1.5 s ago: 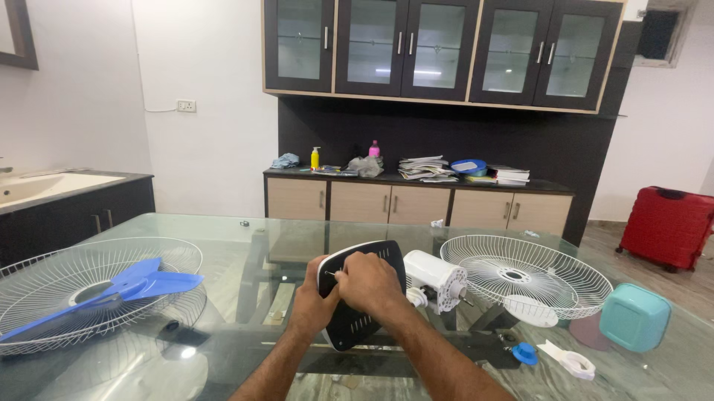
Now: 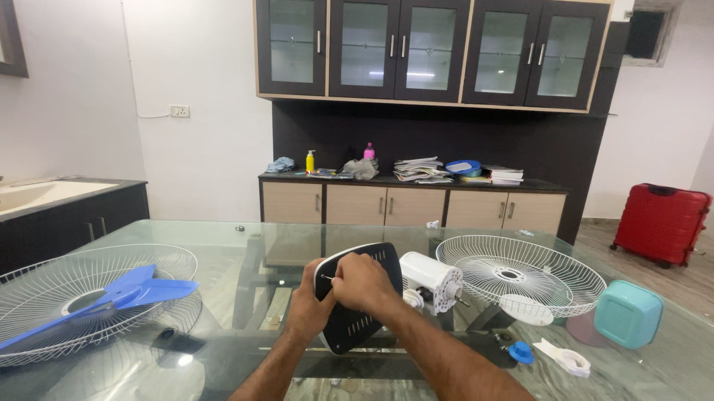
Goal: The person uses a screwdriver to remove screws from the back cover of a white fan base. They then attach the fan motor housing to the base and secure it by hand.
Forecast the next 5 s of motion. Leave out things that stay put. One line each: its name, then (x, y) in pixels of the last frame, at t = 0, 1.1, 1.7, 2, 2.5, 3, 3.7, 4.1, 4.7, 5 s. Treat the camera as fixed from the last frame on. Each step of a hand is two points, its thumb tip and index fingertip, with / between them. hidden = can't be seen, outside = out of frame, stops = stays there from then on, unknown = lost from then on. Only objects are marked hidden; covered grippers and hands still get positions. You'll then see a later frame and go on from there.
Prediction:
white fan base with black vented cover: (359, 301) (364, 293) (368, 295) (367, 293) (362, 296) (344, 297) (332, 302) stops
yellow-handled screwdriver: (334, 280) (331, 272) (330, 272) (330, 272) (330, 273) (407, 303) (473, 333) (525, 307) (508, 335) (501, 343)
left hand: (338, 285)/(323, 260) (341, 284)/(323, 253) (345, 281)/(329, 253) (340, 281)/(326, 254) (341, 284)/(324, 255) (321, 283)/(309, 251) (345, 288)/(344, 247) stops
right hand: (337, 281)/(340, 281) (341, 280)/(344, 272) (340, 281)/(342, 278) (340, 285)/(342, 284) (339, 280)/(332, 273) (399, 304)/(399, 296) (471, 317)/(460, 305) (530, 295)/(520, 284) (502, 342)/(498, 326) (494, 349)/(491, 338)

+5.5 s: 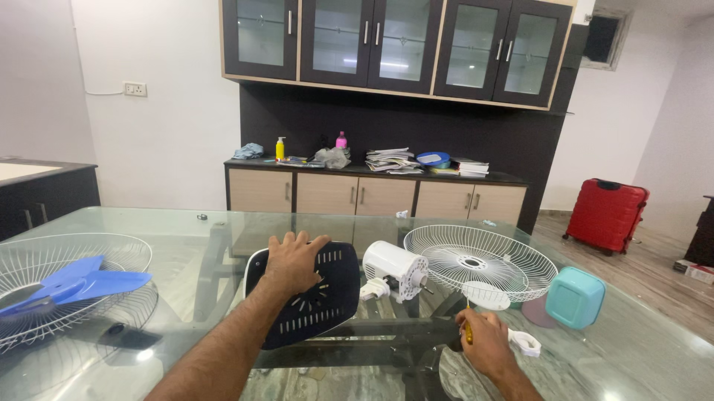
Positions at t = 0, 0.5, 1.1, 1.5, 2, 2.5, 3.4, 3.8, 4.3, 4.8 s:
white fan base with black vented cover: (305, 293) (301, 294) (301, 292) (300, 293) (300, 294) (301, 294) (303, 295) (300, 306) stops
yellow-handled screwdriver: (469, 327) (475, 320) (482, 318) (495, 328) (494, 328) (493, 322) (478, 301) (439, 299) (383, 268) (379, 271)
left hand: (317, 282)/(326, 240) (313, 278)/(326, 243) (315, 279)/(325, 244) (314, 279)/(325, 243) (313, 279)/(325, 244) (314, 280)/(324, 244) (316, 281)/(326, 244) (339, 268)/(325, 255) (341, 278)/(349, 263) (342, 259)/(334, 263)
right hand: (463, 336)/(459, 323) (462, 336)/(462, 329) (471, 320)/(468, 313) (485, 319)/(486, 324) (480, 326)/(483, 323) (479, 316)/(481, 312) (471, 319)/(471, 317) (426, 304)/(427, 304) (364, 267)/(363, 264) (361, 269)/(360, 267)

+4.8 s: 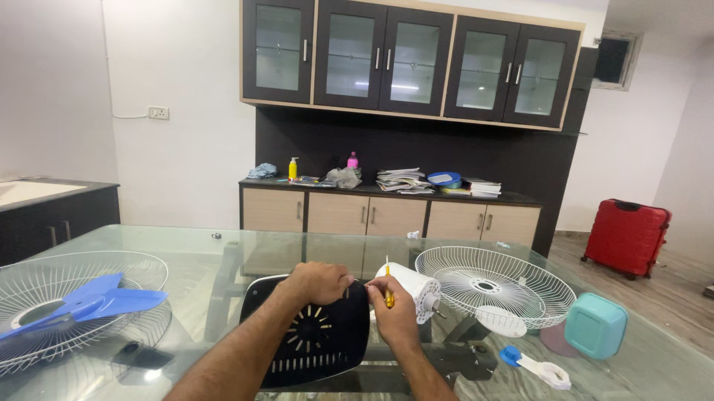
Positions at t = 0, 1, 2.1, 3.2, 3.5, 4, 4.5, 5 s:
yellow-handled screwdriver: (388, 290) (382, 294) (384, 285) (396, 300) (386, 304) stops
right hand: (371, 287)/(370, 286) (363, 294)/(363, 292) (365, 284)/(369, 285) (389, 299)/(387, 290) (379, 303)/(379, 293) stops

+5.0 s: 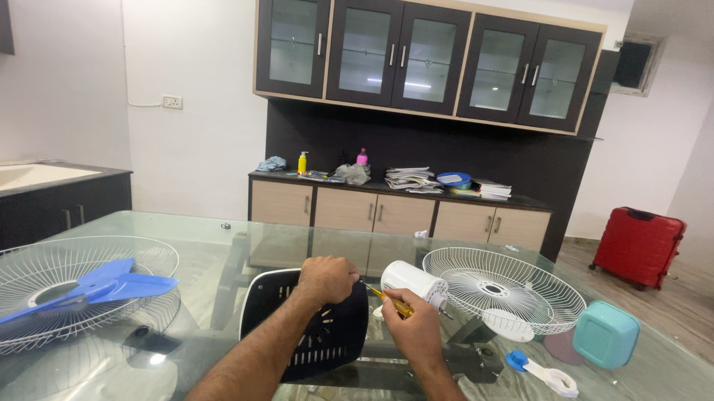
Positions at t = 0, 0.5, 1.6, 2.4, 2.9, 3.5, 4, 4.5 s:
yellow-handled screwdriver: (394, 302) (379, 290) (379, 281) stops
right hand: (385, 300)/(385, 290) (382, 289)/(388, 292) (382, 281)/(394, 285) (380, 281)/(387, 273) (378, 281)/(389, 276) (372, 280)/(386, 279) (378, 290)/(389, 296) (376, 287)/(386, 289)

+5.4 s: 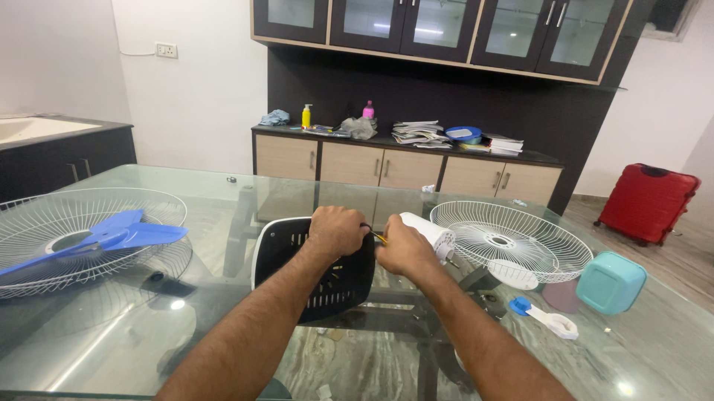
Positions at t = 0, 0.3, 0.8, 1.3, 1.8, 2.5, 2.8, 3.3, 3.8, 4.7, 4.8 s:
yellow-handled screwdriver: (383, 238) (378, 237) (379, 238) (380, 239) (378, 238) (375, 236) (369, 234) (375, 238) (463, 276) (469, 304) (446, 292)
left hand: (366, 230)/(360, 229) (364, 232)/(359, 233) (360, 236)/(353, 235) (363, 230)/(355, 232) (354, 241)/(345, 238) (360, 233)/(350, 235) (355, 235)/(347, 236) (361, 234)/(347, 237) (362, 237)/(348, 237) (359, 241)/(354, 225) (358, 244)/(355, 225)
right hand: (386, 245)/(393, 238) (381, 242)/(389, 243) (380, 246)/(379, 241) (380, 233)/(377, 239) (367, 240)/(368, 239) (382, 240)/(385, 231) (375, 237)/(377, 236) (372, 240)/(379, 250) (465, 281)/(470, 287) (460, 312)/(465, 310) (436, 299)/(439, 300)

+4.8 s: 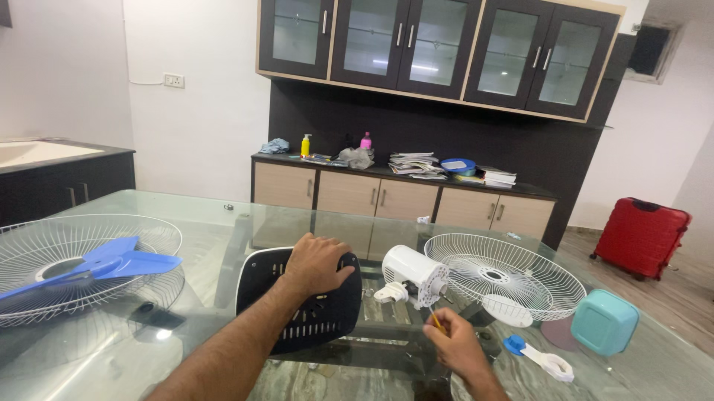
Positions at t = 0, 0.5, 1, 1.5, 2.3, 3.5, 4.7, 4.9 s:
yellow-handled screwdriver: (437, 322) (375, 320) (373, 318) (377, 320) (362, 322) (381, 317) (379, 331) (380, 331)
left hand: (349, 272)/(346, 252) (352, 278)/(327, 251) (355, 274)/(325, 253) (356, 273)/(326, 251) (356, 271)/(326, 252) (352, 280)/(330, 245) stops
right hand: (427, 329)/(430, 329) (363, 329)/(365, 328) (360, 328)/(365, 330) (363, 323)/(369, 324) (359, 320)/(369, 323) (379, 320)/(381, 314) (377, 334)/(380, 328) (376, 336)/(380, 328)

